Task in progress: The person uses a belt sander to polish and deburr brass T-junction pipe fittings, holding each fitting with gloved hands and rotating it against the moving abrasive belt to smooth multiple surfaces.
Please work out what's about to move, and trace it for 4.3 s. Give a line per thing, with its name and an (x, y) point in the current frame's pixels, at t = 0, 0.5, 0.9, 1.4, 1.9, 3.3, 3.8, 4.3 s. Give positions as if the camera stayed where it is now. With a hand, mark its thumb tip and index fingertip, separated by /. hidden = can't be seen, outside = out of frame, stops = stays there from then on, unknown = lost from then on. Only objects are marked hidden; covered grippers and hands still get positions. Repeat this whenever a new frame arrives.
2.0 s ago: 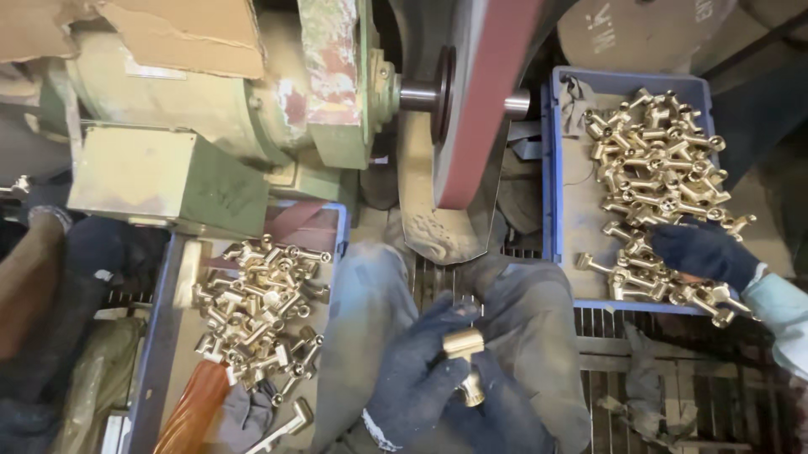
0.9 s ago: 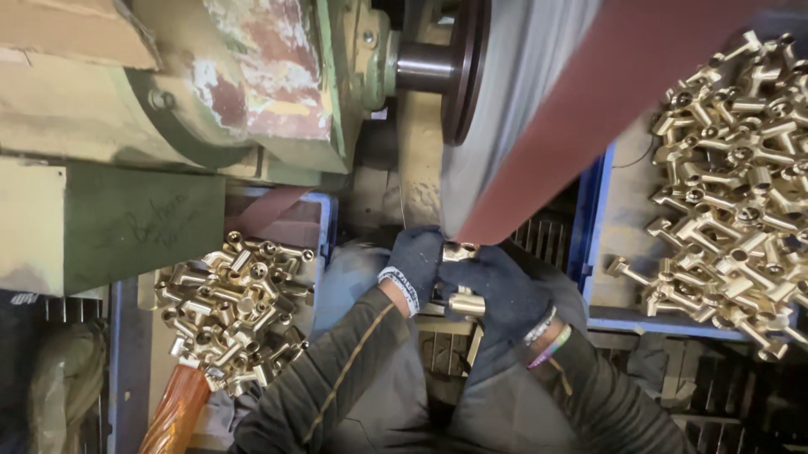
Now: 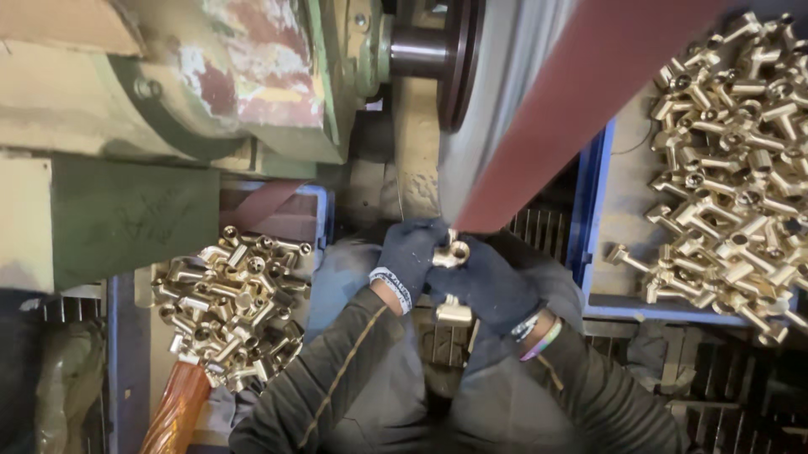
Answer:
brass T-junction fitting: (452, 261) (473, 345) (509, 289) (510, 237) (479, 332) (454, 294) (453, 297) (500, 321)
left hand: (440, 231)/(448, 233) (465, 345)/(472, 312) (480, 288)/(489, 273) (471, 236)/(492, 234) (471, 324)/(488, 288) (445, 250)/(445, 259) (443, 250)/(455, 248) (475, 320)/(480, 305)
right hand: (432, 278)/(424, 263) (446, 372)/(463, 333) (510, 309)/(516, 258) (508, 247)/(508, 215) (453, 361)/(451, 318) (436, 322)/(429, 301) (438, 317)/(434, 302) (502, 334)/(509, 294)

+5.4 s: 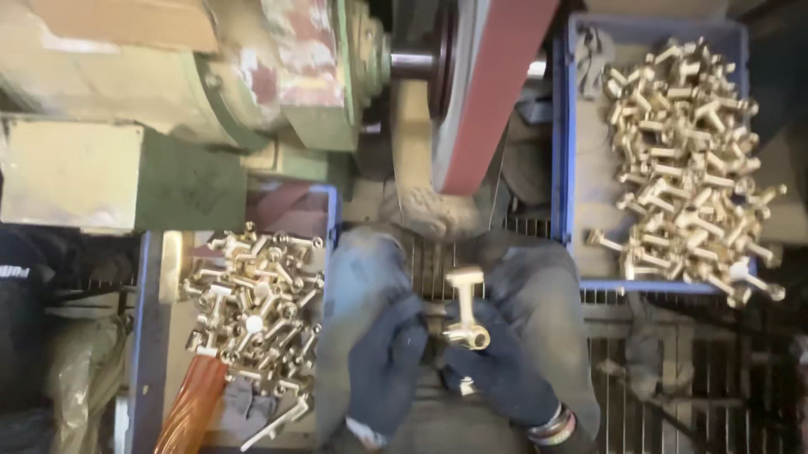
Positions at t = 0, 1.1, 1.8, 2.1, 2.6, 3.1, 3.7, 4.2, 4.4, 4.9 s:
brass T-junction fitting: (467, 330) (450, 198) (447, 224) (449, 204) (475, 237) (482, 180) (450, 220) (451, 198) (457, 224) (444, 211)
left hand: (419, 339)/(420, 315) (433, 220)/(446, 225) (436, 228)/(441, 235) (431, 218)/(443, 223) (465, 272)/(467, 260) (448, 205)/(463, 199) (446, 225)/(455, 218) (443, 227)/(447, 226) (445, 239)/(454, 231) (435, 219)/(444, 226)
right hand: (446, 351)/(448, 310) (438, 231)/(431, 234) (436, 270)/(426, 242) (436, 238)/(430, 239) (478, 293)/(497, 247) (489, 220)/(493, 207) (432, 281)/(426, 239) (443, 230)/(435, 228) (439, 283)/(434, 246) (437, 261)/(428, 248)

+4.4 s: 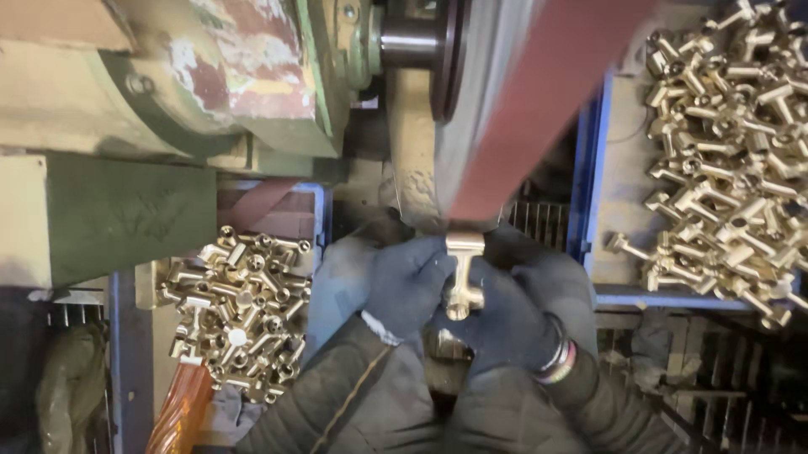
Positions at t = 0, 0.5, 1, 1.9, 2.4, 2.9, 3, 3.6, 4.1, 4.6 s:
brass T-junction fitting: (462, 290) (449, 265) (473, 313) (492, 247) (199, 352) hidden hidden hidden (196, 327) (196, 327)
brass T-junction fitting: (649, 256) (649, 256) (649, 256) (649, 256) (649, 256) (649, 256) (656, 259) (714, 284) (457, 452) (460, 295)
left hand: (448, 259)/(459, 246) (438, 222)/(448, 229) (452, 307)/(463, 283) (462, 251)/(475, 241) (215, 364)/(201, 330) (377, 332)/(368, 304) (386, 317)/(378, 288) (410, 304)/(404, 276) (440, 453)/(462, 420) (456, 287)/(479, 261)
right hand: (439, 313)/(435, 268) (437, 282)/(427, 262) (439, 350)/(447, 290) (511, 267)/(500, 222) (456, 348)/(455, 305) (599, 282)/(602, 265) (632, 277)/(643, 253) (718, 294)/(737, 281) outside/(457, 417) (442, 311)/(440, 276)

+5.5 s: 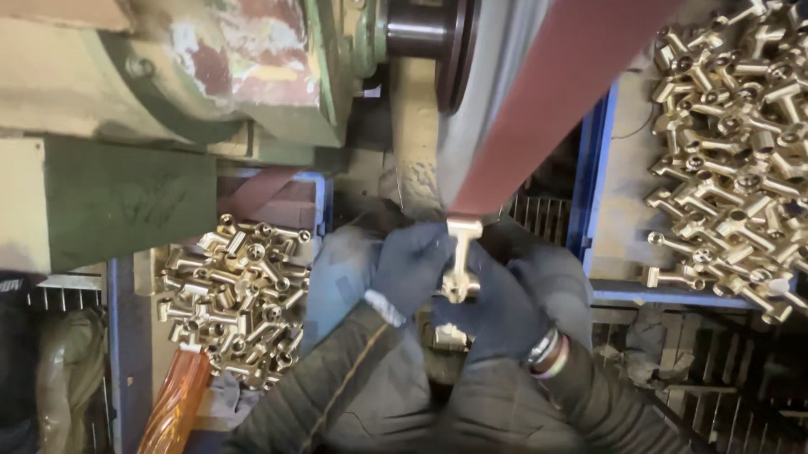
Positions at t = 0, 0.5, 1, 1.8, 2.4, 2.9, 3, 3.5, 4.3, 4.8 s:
brass T-junction fitting: (458, 281) (448, 266) (463, 297) (503, 223) (468, 296) (460, 242) (459, 238) (452, 266) (469, 313) (501, 229)
left hand: (452, 236)/(457, 235) (441, 225)/(446, 232) (455, 273)/(462, 253) (475, 219)/(483, 211) (462, 265)/(469, 252) (446, 224)/(449, 223) (439, 219)/(446, 221) (443, 237)/(445, 225) (457, 303)/(468, 280) (469, 229)/(475, 220)
right hand: (441, 303)/(433, 260) (436, 284)/(427, 254) (438, 325)/(443, 280) (506, 231)/(506, 204) (483, 289)/(460, 282) (450, 249)/(435, 242) (437, 283)/(426, 252) (426, 290)/(419, 251) (443, 342)/(453, 292) (500, 236)/(505, 211)

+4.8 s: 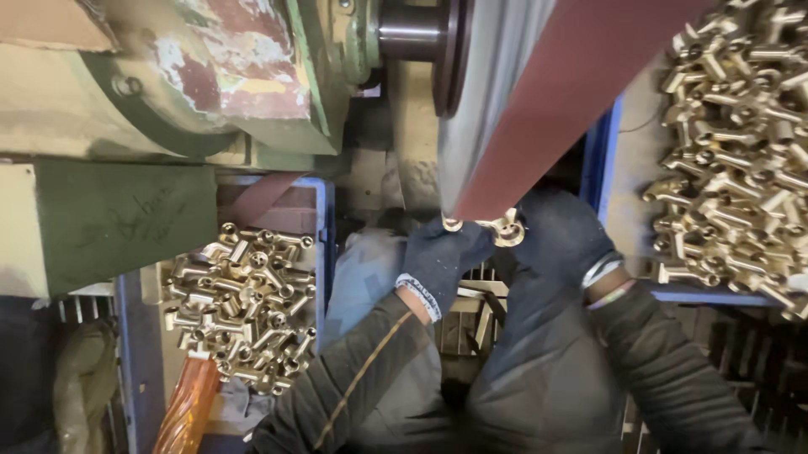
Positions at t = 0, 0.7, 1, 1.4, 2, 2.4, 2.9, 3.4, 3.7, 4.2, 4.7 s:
brass T-junction fitting: (505, 230) (456, 366) (467, 356) (460, 278) (468, 285) (452, 276) (458, 291) (507, 263) (508, 222) (479, 348) (459, 265)
left hand: (472, 230)/(479, 221) (415, 368)/(415, 329) (447, 354)/(469, 325) (449, 242)/(459, 237) (447, 250)/(457, 238) (443, 231)/(450, 233) (447, 249)/(458, 247) (480, 270)/(487, 255) (475, 219)/(483, 211) (466, 347)/(466, 317) (446, 236)/(457, 239)
right hand: (504, 236)/(509, 210) (439, 398)/(441, 341) (458, 363)/(448, 323) (442, 306)/(435, 260) (435, 315)/(437, 275) (437, 302)/(427, 259) (436, 316)/(435, 270) (511, 277)/(514, 234) (510, 229)/(517, 205) (459, 352)/(448, 315) (440, 284)/(432, 262)

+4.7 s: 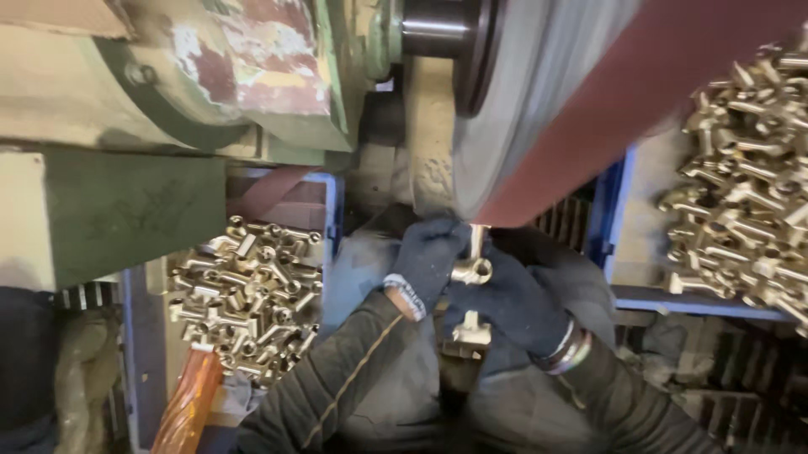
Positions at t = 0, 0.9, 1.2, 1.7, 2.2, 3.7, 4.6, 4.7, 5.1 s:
brass T-junction fitting: (473, 272) (467, 288) (471, 254) (486, 346) (519, 236) hidden hidden hidden hidden
brass T-junction fitting: hidden hidden hidden hidden hidden (742, 244) outside outside (471, 269)
left hand: (460, 242)/(470, 246) (459, 242)/(465, 246) (449, 222)/(462, 227) (488, 348)/(490, 319) (487, 232)/(491, 225) (339, 329)/(324, 299) outside outside (463, 253)/(468, 235)
right hand: (455, 292)/(447, 269) (446, 312)/(440, 276) (453, 273)/(448, 263) (473, 365)/(496, 316) (526, 237)/(532, 219) (699, 254)/(709, 239) outside/(472, 442) outside/(449, 418) (441, 297)/(441, 262)

